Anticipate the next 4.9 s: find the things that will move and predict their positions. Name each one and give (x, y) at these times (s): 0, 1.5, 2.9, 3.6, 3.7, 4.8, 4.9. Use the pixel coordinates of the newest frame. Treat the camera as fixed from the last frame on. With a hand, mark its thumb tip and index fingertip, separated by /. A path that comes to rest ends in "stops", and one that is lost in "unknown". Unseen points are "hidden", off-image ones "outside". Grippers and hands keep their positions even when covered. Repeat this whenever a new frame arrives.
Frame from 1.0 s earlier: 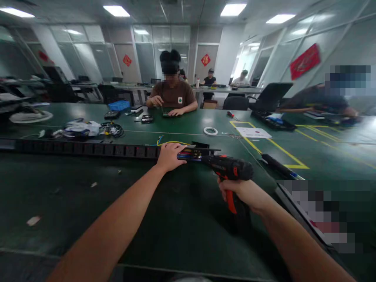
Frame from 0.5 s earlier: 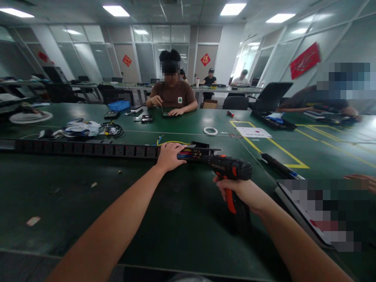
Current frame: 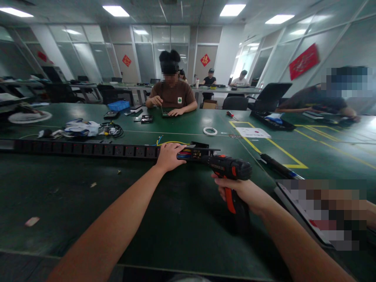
right hand: (215, 180)/(213, 178) (219, 187)/(219, 186) stops

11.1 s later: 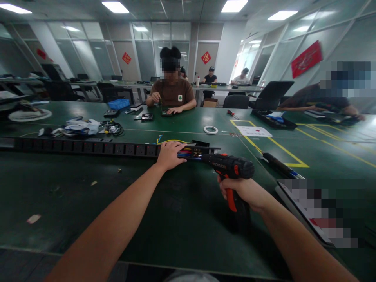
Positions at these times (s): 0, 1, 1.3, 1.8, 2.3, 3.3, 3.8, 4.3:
right hand: (221, 188)/(220, 185) (222, 188)/(220, 186) (221, 188)/(220, 185) (220, 187)/(217, 183) (216, 180)/(214, 176) (219, 185)/(218, 185) stops

